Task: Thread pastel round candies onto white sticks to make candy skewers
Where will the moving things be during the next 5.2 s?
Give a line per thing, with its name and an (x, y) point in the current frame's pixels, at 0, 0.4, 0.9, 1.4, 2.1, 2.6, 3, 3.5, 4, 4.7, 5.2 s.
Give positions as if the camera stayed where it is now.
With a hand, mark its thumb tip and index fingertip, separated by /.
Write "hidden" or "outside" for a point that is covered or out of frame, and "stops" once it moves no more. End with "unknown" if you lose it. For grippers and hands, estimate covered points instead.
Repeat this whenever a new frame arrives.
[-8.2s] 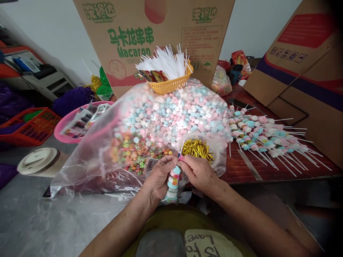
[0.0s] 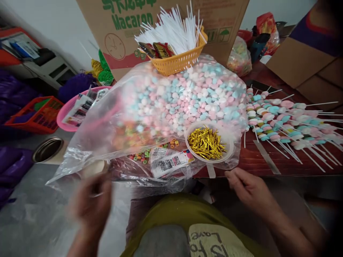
clear printed candy wrapper: (171, 162) (171, 162) (182, 157) (174, 153) (219, 167) (210, 146) (198, 148) (199, 155) (199, 163) (191, 164) (182, 171)
pink and white candy skewer: hidden hidden hidden hidden hidden hidden (269, 131) (235, 157) (222, 160) (206, 163) (198, 166)
left hand: (130, 181)/(130, 175) (167, 149)/(168, 150) (183, 164)/(176, 155) (167, 152)/(171, 151) (214, 163)/(217, 168) (203, 149)/(206, 152) (188, 150)/(196, 148) (192, 153)/(196, 153) (198, 159)/(198, 156) (200, 168)/(193, 158) (195, 191)/(197, 172)
right hand: (224, 174)/(231, 187) (223, 178)/(217, 173) (210, 146)/(210, 151) (206, 153)/(201, 145) (227, 158)/(227, 163) (251, 120)/(247, 133) (267, 126)/(262, 133) (282, 161)/(259, 154) unknown

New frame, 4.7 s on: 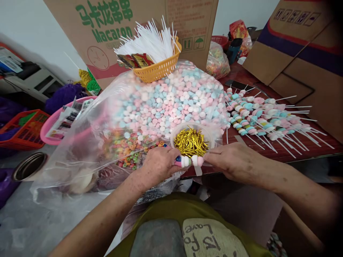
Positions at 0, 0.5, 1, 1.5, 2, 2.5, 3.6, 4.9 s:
clear printed candy wrapper: (174, 164) (161, 171) (169, 162) (177, 169) (184, 169) (172, 163) (164, 174) (159, 158)
pink and white candy skewer: (189, 161) (177, 165) (185, 160) (182, 168) (185, 169) (173, 163) (166, 169) (159, 158)
left hand: (184, 167)/(178, 158) (172, 188)/(178, 171) (166, 154)/(166, 155) (191, 186)/(188, 176) (186, 172)/(186, 155) (174, 177)/(173, 169) (178, 174)/(177, 179) (166, 157)/(164, 160)
right hand: (216, 160)/(210, 164) (205, 157)/(198, 159) (208, 161)/(211, 169) (195, 168)/(192, 168) (191, 167)/(196, 174) (206, 162)/(210, 169) (172, 164)/(175, 170) unknown

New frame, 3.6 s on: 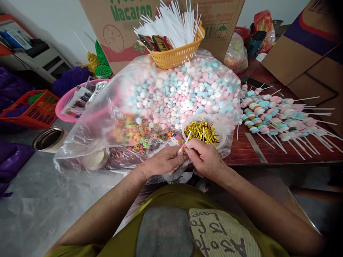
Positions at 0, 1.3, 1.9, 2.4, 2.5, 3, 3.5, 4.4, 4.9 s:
clear printed candy wrapper: (178, 157) (173, 143) (177, 146) (176, 168) (175, 172) (169, 163) (169, 155) (171, 146) (175, 146)
pink and white candy skewer: (180, 153) (173, 143) (177, 146) (177, 166) (176, 169) (170, 161) (169, 153) (171, 146) (175, 146)
gold twist tie: hidden hidden (181, 137) (182, 152) (183, 155) (179, 135) (221, 101) (178, 133) (179, 133)
left hand: (193, 158)/(189, 164) (180, 143)/(177, 146) (185, 145)/(185, 150) (185, 153)/(185, 157) (184, 153)/(186, 155) (177, 138)/(174, 138) (178, 135)/(174, 139) (181, 146)/(181, 147) (180, 140)/(181, 144)

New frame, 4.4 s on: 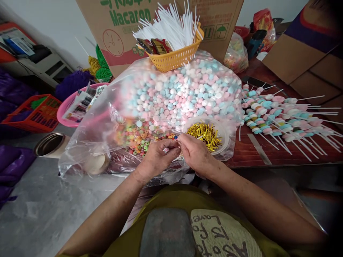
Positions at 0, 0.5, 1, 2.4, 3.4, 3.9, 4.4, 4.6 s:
clear printed candy wrapper: (171, 150) (176, 150) (174, 157) (169, 170) (168, 126) hidden hidden hidden
pink and white candy skewer: (171, 150) (176, 150) (175, 155) (170, 166) (167, 133) hidden hidden hidden
gold twist tie: (178, 137) (180, 136) (182, 146) (174, 144) (164, 147) hidden hidden hidden
clear printed candy wrapper: hidden hidden hidden hidden hidden (174, 150) (172, 149) (173, 140)
left hand: (182, 150)/(182, 151) (181, 144)/(182, 148) (184, 148)/(184, 154) (178, 145)/(173, 150) (169, 149)/(175, 150) (181, 146)/(174, 147) (171, 142)/(172, 147) (175, 142)/(177, 143)
right hand: (181, 143)/(180, 148) (184, 133)/(185, 139) (182, 150)/(188, 157) (176, 152)/(178, 158) (164, 148)/(171, 156) unknown

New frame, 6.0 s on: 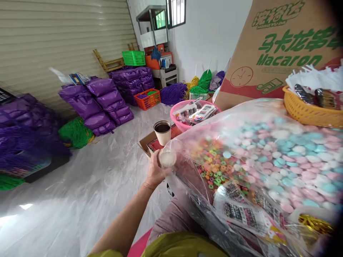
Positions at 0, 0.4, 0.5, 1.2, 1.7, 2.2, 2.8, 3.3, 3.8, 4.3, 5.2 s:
white cup lid: (167, 158) (156, 121) (164, 123) (183, 133) stops
left hand: (170, 166)/(160, 151) (155, 126)/(161, 118) (163, 124)/(169, 121) outside outside (331, 245)/(341, 249) outside outside (337, 252)/(325, 255) (331, 253)/(320, 253) outside

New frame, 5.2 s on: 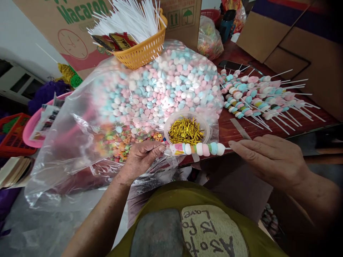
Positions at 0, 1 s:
clear printed candy wrapper: (171, 151) (176, 159)
blue, pink and white candy skewer: (200, 149) (180, 157)
left hand: (164, 149)/(168, 150) (189, 175)/(192, 157)
right hand: (242, 151)/(230, 148) (201, 152)/(197, 153)

